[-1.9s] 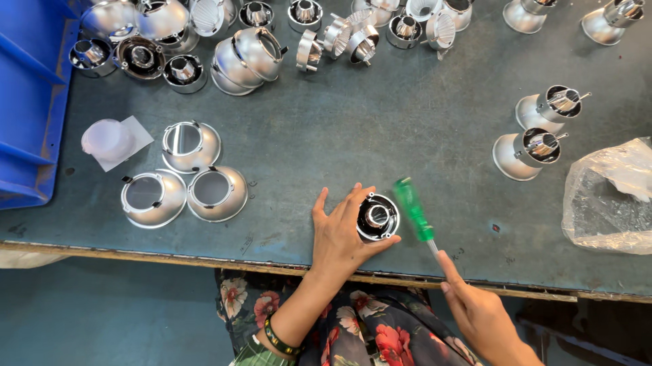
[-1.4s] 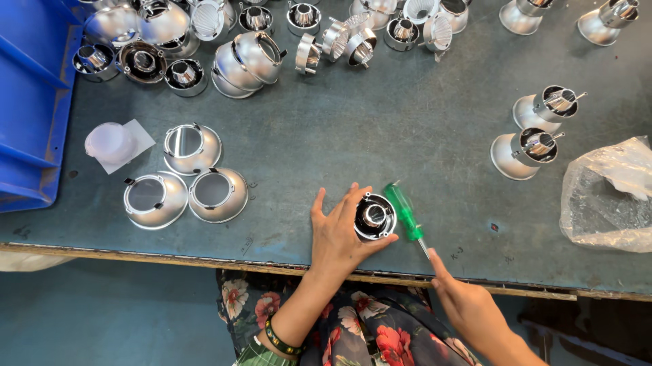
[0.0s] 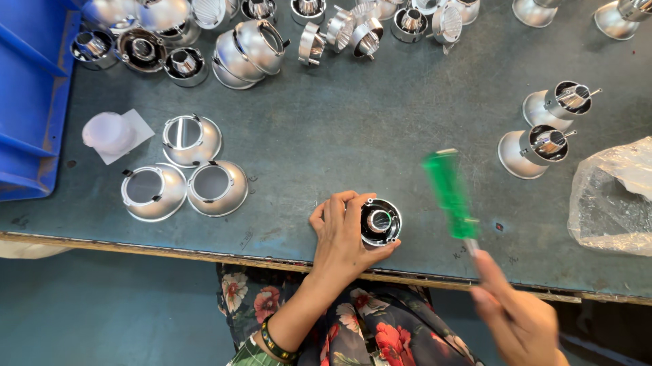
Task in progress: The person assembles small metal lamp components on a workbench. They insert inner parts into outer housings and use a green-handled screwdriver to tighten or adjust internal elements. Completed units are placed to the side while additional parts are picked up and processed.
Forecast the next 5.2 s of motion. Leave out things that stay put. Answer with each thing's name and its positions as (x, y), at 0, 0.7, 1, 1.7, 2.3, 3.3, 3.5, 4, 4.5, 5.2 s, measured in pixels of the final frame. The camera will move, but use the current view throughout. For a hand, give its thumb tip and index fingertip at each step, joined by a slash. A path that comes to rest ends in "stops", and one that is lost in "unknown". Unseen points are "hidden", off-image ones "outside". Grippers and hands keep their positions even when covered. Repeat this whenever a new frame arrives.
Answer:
green-handled screwdriver: (464, 226) (416, 233) (454, 231) (413, 224) (404, 185) (449, 205) (423, 198) (452, 192) (499, 183) (490, 174)
silver lamp housing with chrome insert: (378, 222) (377, 222) (368, 219) (365, 220) (320, 218) (495, 183) (552, 155) stops
left hand: (397, 246)/(371, 196) (395, 247)/(370, 196) (380, 247)/(350, 174) (372, 249)/(352, 180) (306, 183)/(308, 153) (463, 194)/(475, 147) (491, 183)/(499, 125) (348, 176)/(346, 140) (319, 221)/(311, 196) (246, 193)/(219, 146)
right hand: (471, 290)/(479, 250) (445, 288)/(442, 250) (472, 284)/(477, 248) (459, 273)/(447, 237) (416, 238)/(416, 211) (433, 251)/(418, 235) (408, 234)/(403, 233) (443, 241)/(426, 233) (477, 229)/(465, 219) (473, 221)/(460, 214)

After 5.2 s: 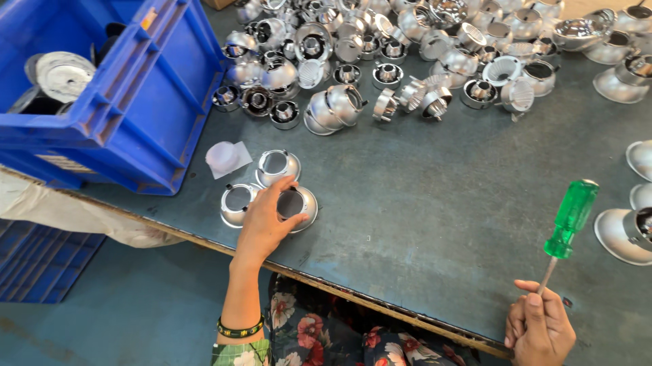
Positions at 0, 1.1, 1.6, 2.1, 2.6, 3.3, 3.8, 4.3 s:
silver cone housing with clips: (294, 207) (433, 248) stops
silver cone housing with clips: (239, 204) (239, 204) (239, 204) (239, 204) (239, 204) (359, 220) (368, 224) (394, 231)
left hand: (307, 220)/(294, 177) (369, 244)/(366, 236) (375, 240)/(369, 235) (288, 226)/(288, 218) (228, 235)/(213, 220) (367, 233)/(348, 195) (382, 236)/(363, 195) (359, 213)/(330, 171)
right hand: (535, 295)/(520, 284) (534, 299)/(518, 287) (540, 294)/(525, 284) (538, 260)/(523, 253) (533, 256)/(520, 254) (533, 296)/(519, 285) stops

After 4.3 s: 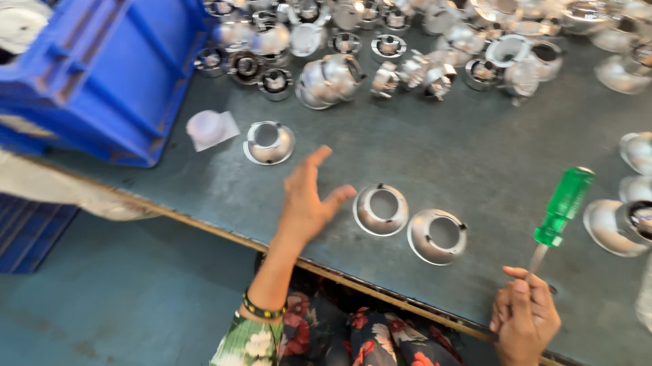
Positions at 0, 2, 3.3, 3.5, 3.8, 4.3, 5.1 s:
left hand: (352, 194)/(323, 149) outside (343, 204)/(343, 196) (343, 206)/(343, 197) (345, 210)/(346, 201) (346, 210)/(348, 202) (355, 129)/(344, 84)
right hand: (520, 281)/(507, 270) (521, 284)/(510, 275) outside outside outside outside (513, 274)/(490, 277)

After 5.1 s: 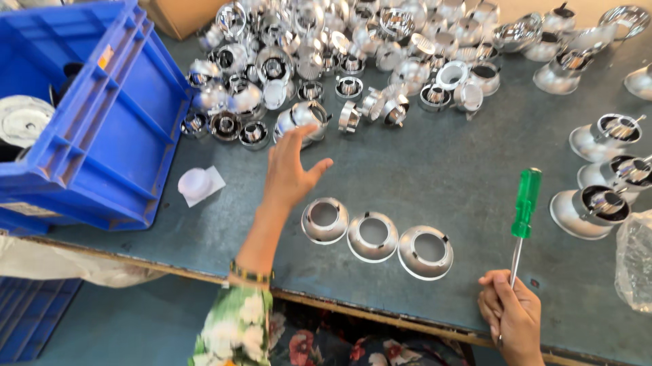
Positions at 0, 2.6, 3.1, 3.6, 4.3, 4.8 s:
green-handled screwdriver: (521, 230) (475, 224) (478, 228) (490, 236) (504, 226) (502, 230)
chrome reflector insert: hidden hidden hidden (296, 138) (301, 136) (337, 154)
right hand: (503, 275)/(483, 281) (450, 270)/(436, 275) (454, 273)/(438, 279) (464, 280)/(447, 286) (481, 270)/(464, 274) (459, 280)/(460, 280)

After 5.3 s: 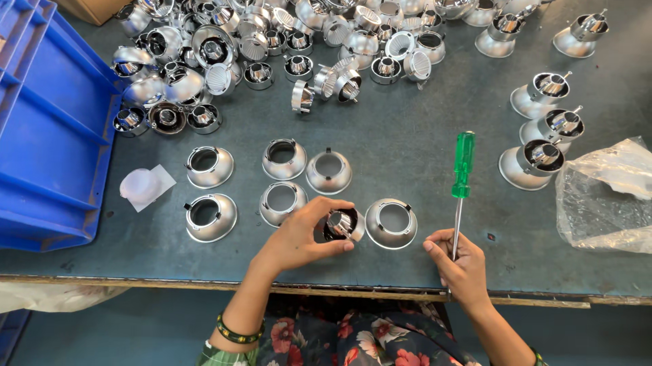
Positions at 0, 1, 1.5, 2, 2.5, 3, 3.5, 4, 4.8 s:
green-handled screwdriver: (461, 191) (419, 166) (417, 178) (388, 192) (388, 198) (387, 200) (387, 200) stops
silver cone housing with clips: (391, 223) (390, 223) (388, 236) (386, 241) (384, 242) (381, 241) (377, 238) (377, 237) (382, 239)
chrome reflector insert: (342, 225) (341, 228) (377, 241) (386, 238) (387, 240) (385, 241) (382, 236) (382, 235) (385, 242)
left hand: (350, 246)/(348, 205) (353, 248)/(324, 201) (390, 262)/(359, 215) (396, 263)/(372, 206) (399, 269)/(378, 209) (397, 272)/(380, 216) (390, 268)/(380, 208) (394, 271)/(376, 202) (405, 263)/(390, 218)
right hand: (429, 243)/(429, 242) (408, 232)/(407, 206) (402, 250)/(409, 231) (403, 256)/(401, 230) (406, 259)/(403, 236) (408, 262)/(403, 235) (404, 262)/(404, 236) (402, 262)/(403, 235) (409, 267)/(405, 242)

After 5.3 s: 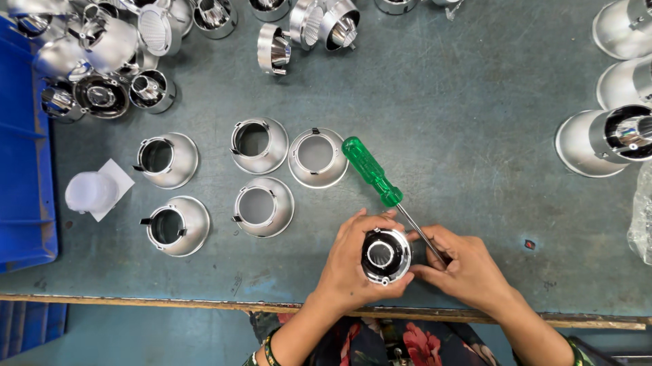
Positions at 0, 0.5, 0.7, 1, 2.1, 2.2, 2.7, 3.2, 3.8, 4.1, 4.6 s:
green-handled screwdriver: (391, 196) (405, 193) (408, 182) (448, 232) (496, 259) (441, 257) (422, 267) (395, 280) (471, 266) (462, 263) (484, 265)
silver cone housing with clips: (387, 252) (400, 257) (398, 247) (391, 248) (388, 246) (388, 245) (360, 238) (338, 223) (366, 258) stops
chrome reflector insert: (385, 255) (397, 258) (398, 248) (394, 246) (392, 244) (389, 244) (353, 232) (331, 221) (367, 259) stops
left hand: (410, 277)/(391, 224) (416, 273)/(400, 226) (418, 263)/(398, 216) (428, 275)/(384, 206) (423, 271)/(374, 200) (420, 269)/(373, 201) (365, 258)/(348, 196) (347, 249)/(333, 189) (395, 284)/(355, 231) stops
right hand: (413, 270)/(411, 236) (426, 268)/(420, 235) (429, 258)/(422, 224) (477, 296)/(477, 256) (497, 325)/(502, 292) (475, 323)/(473, 286) (446, 331)/(440, 286) (424, 341)/(413, 299) (479, 327)/(478, 295) (490, 330)/(487, 307) (485, 319)/(489, 287)

